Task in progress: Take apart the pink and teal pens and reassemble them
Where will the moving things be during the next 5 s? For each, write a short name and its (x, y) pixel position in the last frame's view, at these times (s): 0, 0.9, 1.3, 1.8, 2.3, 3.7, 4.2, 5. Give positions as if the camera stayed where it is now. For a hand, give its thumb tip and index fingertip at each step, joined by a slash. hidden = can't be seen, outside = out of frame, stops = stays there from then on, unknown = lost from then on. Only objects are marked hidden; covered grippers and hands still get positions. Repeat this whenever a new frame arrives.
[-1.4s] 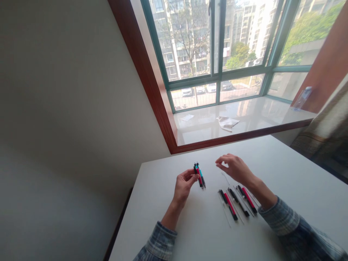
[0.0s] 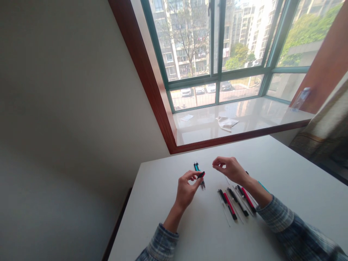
thin white ink refill: (226, 178) (226, 178) (220, 171) (211, 166) (212, 163) (206, 169) (208, 169) (209, 171)
right hand: (214, 166)/(213, 167) (217, 165)/(217, 167) (224, 173)/(224, 174) (213, 167)/(211, 167) (211, 166)/(210, 166) (217, 164)/(214, 162) (214, 164)/(215, 161) (206, 177)/(205, 172)

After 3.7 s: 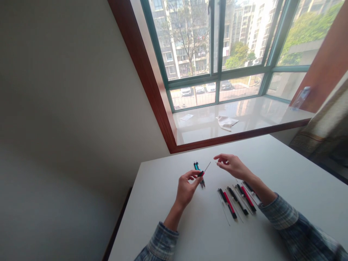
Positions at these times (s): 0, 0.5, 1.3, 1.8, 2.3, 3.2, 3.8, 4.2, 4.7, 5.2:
pink pen barrel: (201, 175) (202, 176) (203, 176) (202, 176) (194, 175) (193, 176) (195, 176) stops
black pen grip section: (200, 174) (202, 175) (203, 175) (211, 162) (216, 159) (213, 161) (208, 167) (206, 171) stops
left hand: (204, 176)/(204, 173) (204, 177)/(204, 175) (206, 177)/(206, 174) (204, 178)/(204, 174) (197, 174)/(198, 173) (196, 175)/(198, 174) (198, 175)/(200, 174) stops
right hand: (218, 163)/(215, 161) (215, 163)/(216, 160) (207, 176)/(205, 171) (215, 162)/(215, 160) (215, 159)/(212, 157) (214, 162)/(211, 160) (211, 168)/(208, 165) (209, 169)/(207, 169) (209, 169)/(212, 174) (210, 171)/(209, 168)

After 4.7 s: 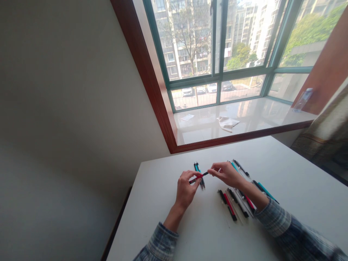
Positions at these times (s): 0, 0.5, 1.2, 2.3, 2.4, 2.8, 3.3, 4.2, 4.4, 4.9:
right hand: (208, 170)/(212, 176) (210, 172)/(208, 169) (210, 172)/(208, 168) (210, 171)/(211, 172) (210, 173)/(209, 168) (210, 171)/(213, 176) (210, 170)/(215, 178) (210, 170)/(210, 174) (210, 174)/(210, 171) (209, 173)/(211, 175)

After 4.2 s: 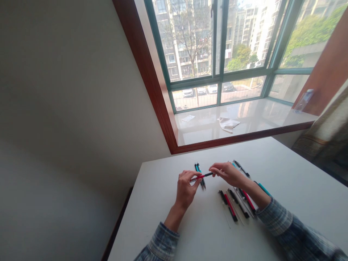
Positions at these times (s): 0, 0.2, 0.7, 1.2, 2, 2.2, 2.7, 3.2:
pink pen barrel: (197, 178) (197, 178) (197, 178) (197, 177) (198, 177) (197, 177) (199, 165) (200, 165)
black pen grip section: (208, 174) (208, 173) (207, 175) (207, 174) (208, 175) (207, 176) (212, 168) (213, 168)
left hand: (202, 178)/(203, 177) (201, 177)/(202, 176) (201, 178)/(203, 175) (202, 178)/(203, 173) (202, 178)/(204, 173) (201, 177)/(204, 174) (192, 171)/(186, 159) (193, 172)/(188, 161)
right hand: (211, 171)/(212, 175) (212, 174)/(211, 172) (211, 174)/(212, 176) (209, 174)/(213, 176) (209, 178)/(210, 176) (209, 177)/(211, 177) (211, 167)/(213, 172) (211, 167)/(214, 172)

